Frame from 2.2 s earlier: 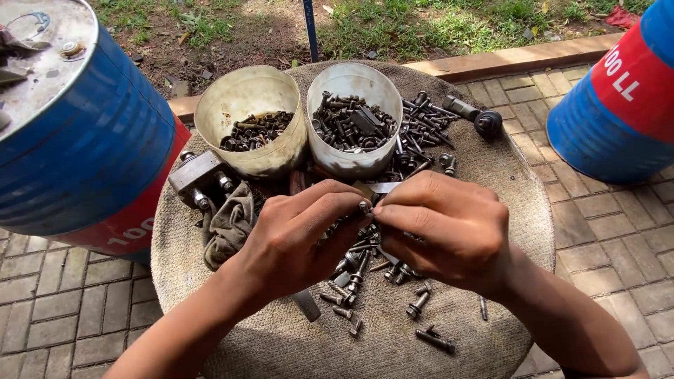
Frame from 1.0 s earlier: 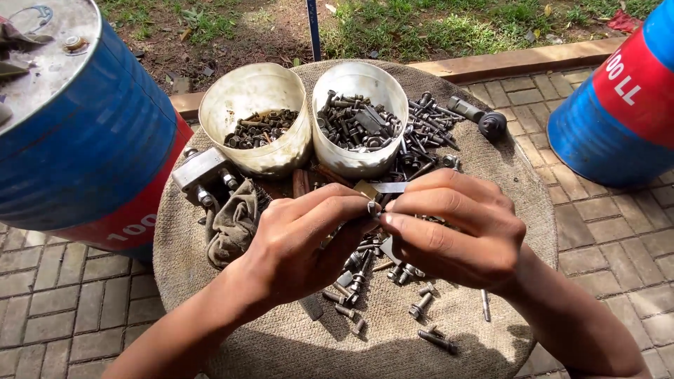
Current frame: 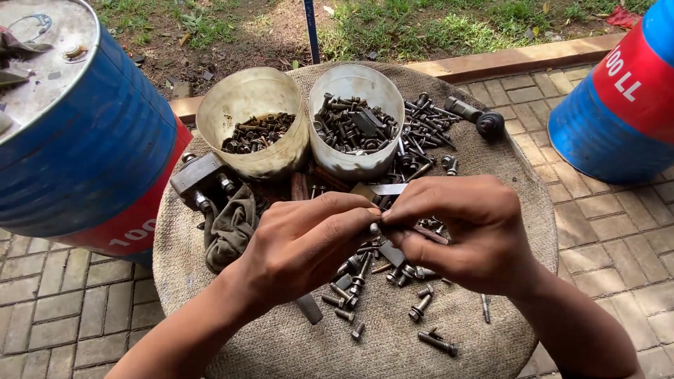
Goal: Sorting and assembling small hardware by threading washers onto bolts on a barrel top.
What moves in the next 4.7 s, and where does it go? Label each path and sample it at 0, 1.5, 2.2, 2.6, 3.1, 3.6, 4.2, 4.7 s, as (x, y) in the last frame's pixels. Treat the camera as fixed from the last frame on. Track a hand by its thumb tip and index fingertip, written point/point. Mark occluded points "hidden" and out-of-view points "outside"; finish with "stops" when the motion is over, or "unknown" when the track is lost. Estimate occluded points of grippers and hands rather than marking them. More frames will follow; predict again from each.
small steel bolt: (374, 227) (387, 230) (387, 227) (386, 225) (360, 197) (343, 196) (372, 214) (380, 227)
round steel washer: hidden hidden hidden hidden hidden (378, 195) (374, 214) (380, 226)
left hand: (368, 232)/(374, 212) (371, 240)/(381, 221) (374, 236)/(382, 217) (373, 235)/(381, 216) (364, 204)/(367, 198) (335, 194)/(335, 188) (373, 229)/(377, 204) (380, 233)/(384, 218)
right hand: (388, 237)/(385, 222) (388, 229)/(406, 225) (391, 230)/(420, 229) (391, 228)/(420, 229) (398, 186)/(400, 173) (383, 200)/(375, 188) (390, 233)/(382, 211) (396, 234)/(401, 225)

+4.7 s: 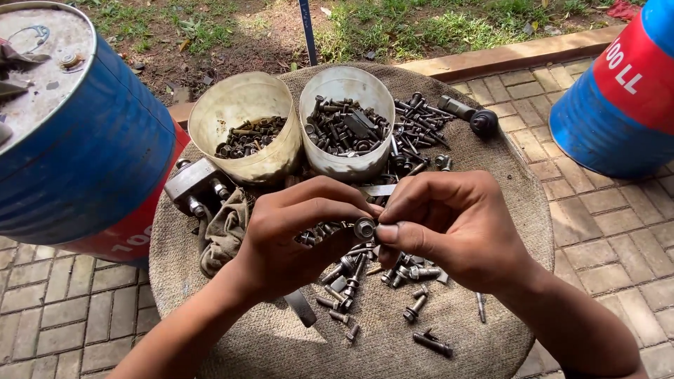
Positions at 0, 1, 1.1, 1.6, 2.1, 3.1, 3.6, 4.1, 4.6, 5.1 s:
small steel bolt: (364, 230) (363, 234) (366, 237) (372, 238) (376, 241) (378, 239) (379, 245) (380, 245) (376, 236) (370, 228)
round steel washer: (365, 228) (363, 232) (366, 235) (370, 237) (375, 239) (376, 238) (378, 243) (378, 243) (373, 235) (368, 228)
left hand: (364, 235)/(368, 220) (358, 235)/(371, 225) (361, 235)/(373, 226) (365, 239)/(377, 230) (369, 243)/(375, 234) (371, 243)/(375, 230) (370, 247)/(376, 235) (370, 245)/(376, 235) (372, 241)/(373, 227) (368, 235)/(364, 222)
right hand: (381, 236)/(387, 227) (384, 242)/(385, 229) (386, 244)/(390, 229) (384, 243)/(406, 236) (382, 254)/(410, 245) (389, 237)/(425, 231) (389, 240)/(429, 232) (388, 252)/(429, 243) (390, 244)/(432, 234) (385, 232)/(388, 215)

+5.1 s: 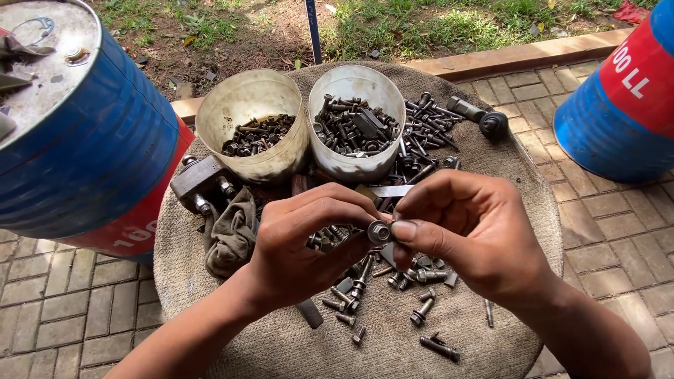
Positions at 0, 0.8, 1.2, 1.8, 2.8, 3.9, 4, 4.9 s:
right hand: (396, 236)/(398, 218) (388, 232)/(391, 221) (392, 238)/(397, 227) (394, 239)/(403, 234) (389, 238)/(399, 236) (390, 237)/(397, 230) (395, 236)/(402, 227) (399, 242)/(410, 237)

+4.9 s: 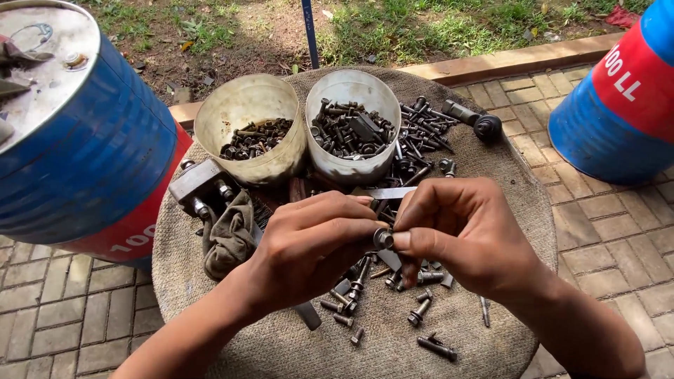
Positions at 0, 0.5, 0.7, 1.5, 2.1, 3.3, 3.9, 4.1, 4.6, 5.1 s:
left hand: (373, 245)/(382, 230) (373, 238)/(379, 228) (372, 238)/(381, 225) (372, 242)/(383, 236) (375, 241)/(381, 229) (374, 235)/(370, 223) (371, 235)/(370, 222) (374, 237)/(375, 222) (377, 235)/(382, 225) (372, 242)/(383, 236)
right hand: (395, 242)/(407, 238) (395, 236)/(404, 232) (394, 238)/(403, 234) (396, 242)/(410, 239) (394, 248)/(408, 245) (386, 228)/(394, 225) (383, 235)/(399, 222) (388, 236)/(407, 222) (394, 237)/(425, 224) (392, 249)/(429, 235)

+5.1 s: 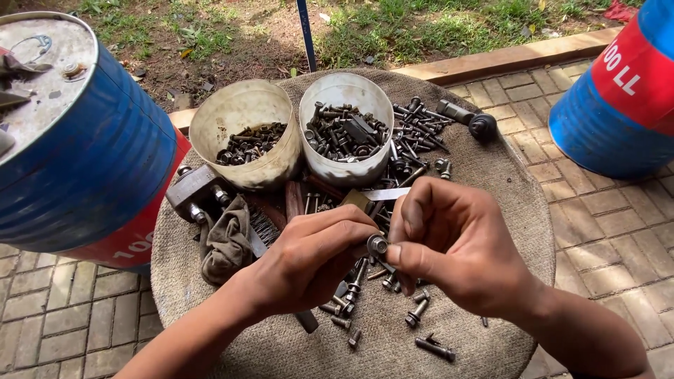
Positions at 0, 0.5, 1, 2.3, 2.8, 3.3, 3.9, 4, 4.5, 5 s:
small steel bolt: (378, 246) (381, 248) (380, 243) (376, 234) (370, 237) (378, 223) (376, 235) (378, 239) (377, 231) (377, 226)
round steel washer: (377, 245) (380, 248) (379, 242) (375, 234) (370, 236) (377, 223) (375, 235) (379, 238) (376, 231) (377, 226)
left hand: (363, 246)/(375, 239) (370, 251)/(379, 251) (374, 248)/(374, 241) (370, 237)/(365, 229) (368, 238)/(361, 231) (374, 233)/(367, 224) (373, 244)/(366, 236) (375, 247)/(370, 243) (371, 235)/(367, 226) (371, 230)/(367, 223)
right hand: (384, 252)/(420, 237) (388, 245)/(425, 229) (387, 245)/(420, 231) (382, 236)/(414, 219) (375, 242)/(408, 223) (383, 222)/(404, 211) (382, 238)/(405, 229) (385, 235)/(414, 225) (380, 244)/(408, 235) (384, 227)/(417, 219)

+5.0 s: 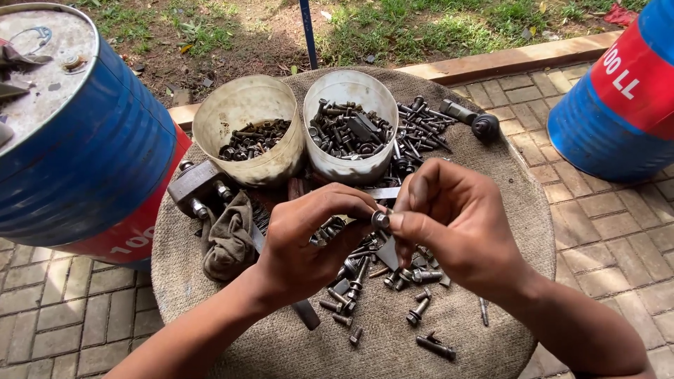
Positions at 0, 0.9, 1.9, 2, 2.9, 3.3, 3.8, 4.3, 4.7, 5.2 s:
small steel bolt: (380, 220) (380, 229) (375, 233) (375, 234) (381, 238) (376, 239) (375, 233) (379, 228) stops
round steel washer: (380, 220) (380, 229) (374, 233) (373, 233) (379, 237) (375, 238) (374, 232) (378, 228) stops
left hand: (375, 224)/(371, 217) (367, 228)/(372, 228) (365, 226)/(370, 243) (364, 225)/(369, 245) (367, 242)/(378, 229) (374, 245)/(372, 233) (372, 237)/(368, 225) (371, 230)/(369, 223) stops
right hand: (387, 222)/(421, 214) (389, 232)/(424, 225) (381, 246)/(420, 237) (387, 244)/(424, 233) (391, 250)/(397, 239) (387, 240)/(396, 230) (385, 239)/(385, 226) (384, 234)/(407, 221) (382, 238)/(411, 226) (381, 235)/(409, 215)

